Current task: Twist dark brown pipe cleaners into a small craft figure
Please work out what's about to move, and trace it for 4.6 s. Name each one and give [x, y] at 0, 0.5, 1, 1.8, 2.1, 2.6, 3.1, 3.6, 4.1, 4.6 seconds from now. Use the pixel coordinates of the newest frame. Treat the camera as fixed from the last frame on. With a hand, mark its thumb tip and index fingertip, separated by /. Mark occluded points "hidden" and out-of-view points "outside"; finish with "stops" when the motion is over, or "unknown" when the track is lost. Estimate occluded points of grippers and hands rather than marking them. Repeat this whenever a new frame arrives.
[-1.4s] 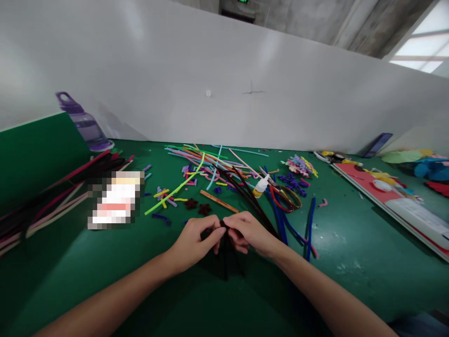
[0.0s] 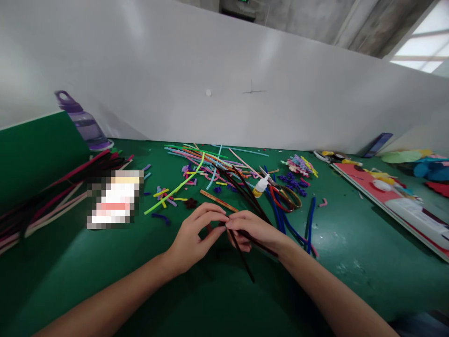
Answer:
dark brown pipe cleaner figure: [227, 226] [227, 220] [225, 212] [225, 221] [224, 223] [227, 220] [226, 223] [225, 220] [227, 223] [224, 219]
left hand: [222, 226]/[229, 221] [222, 222]/[224, 221] [214, 215]/[217, 213] [220, 221]/[224, 222] [222, 224]/[222, 228] [222, 227]/[226, 214] [220, 224]/[224, 226] [221, 221]/[222, 222] [217, 224]/[226, 223] [221, 220]/[220, 225]
right hand: [225, 225]/[237, 233] [229, 218]/[239, 232] [227, 217]/[225, 231] [225, 222]/[233, 235] [227, 226]/[234, 238] [229, 220]/[235, 233] [227, 223]/[234, 235] [226, 223]/[232, 235] [228, 221]/[235, 234] [226, 222]/[229, 234]

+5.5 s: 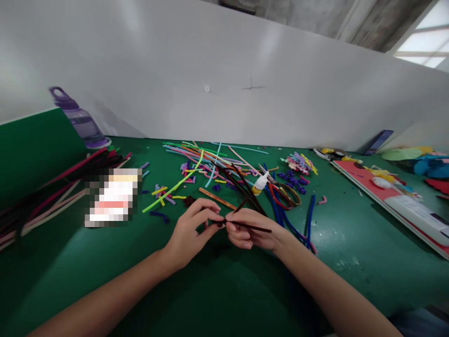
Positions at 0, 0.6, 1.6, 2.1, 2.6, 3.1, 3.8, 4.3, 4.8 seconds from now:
left hand: [219, 222]/[224, 223] [221, 219]/[216, 225] [220, 214]/[214, 228] [220, 214]/[223, 217] [220, 213]/[222, 214] [220, 215]/[220, 216] [220, 214]/[219, 219] stops
right hand: [227, 219]/[236, 233] [225, 223]/[229, 234] [224, 223]/[223, 233] [224, 218]/[225, 231] [224, 217]/[224, 229] [223, 217]/[223, 229] [222, 221]/[221, 232] stops

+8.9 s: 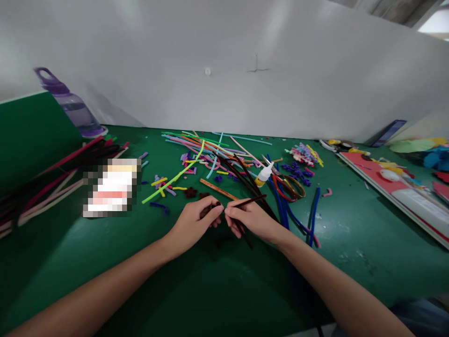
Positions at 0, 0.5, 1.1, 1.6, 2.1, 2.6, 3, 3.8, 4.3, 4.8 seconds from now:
left hand: [223, 208]/[221, 217] [223, 208]/[216, 220] [222, 205]/[219, 218] [215, 199]/[218, 220] [224, 212]/[221, 226] [223, 222]/[218, 231] [218, 206]/[215, 216] [222, 210]/[215, 222] [217, 202]/[217, 218] [223, 211]/[217, 225]
right hand: [227, 212]/[230, 226] [227, 213]/[231, 226] [226, 210]/[232, 224] [225, 213]/[233, 227] [232, 212]/[245, 223] [232, 215]/[247, 225] [222, 205]/[224, 222] [220, 223]/[220, 235] [222, 213]/[224, 228] [221, 224]/[224, 238]

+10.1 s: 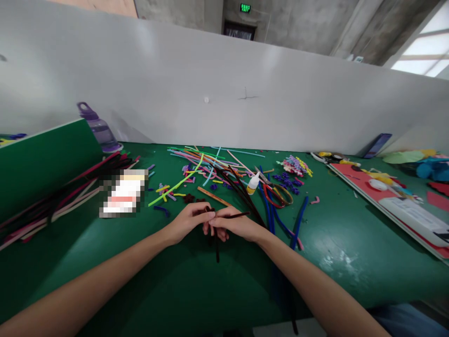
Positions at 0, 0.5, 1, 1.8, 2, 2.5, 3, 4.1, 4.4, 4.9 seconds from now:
right hand: [210, 223]/[210, 234] [210, 223]/[210, 234] [210, 223]/[211, 234] [211, 223]/[211, 234] [211, 223]/[211, 234] [211, 223]/[212, 234] [210, 223]/[212, 234] [210, 223]/[210, 235] [209, 223]/[209, 235] [217, 218]/[219, 225]

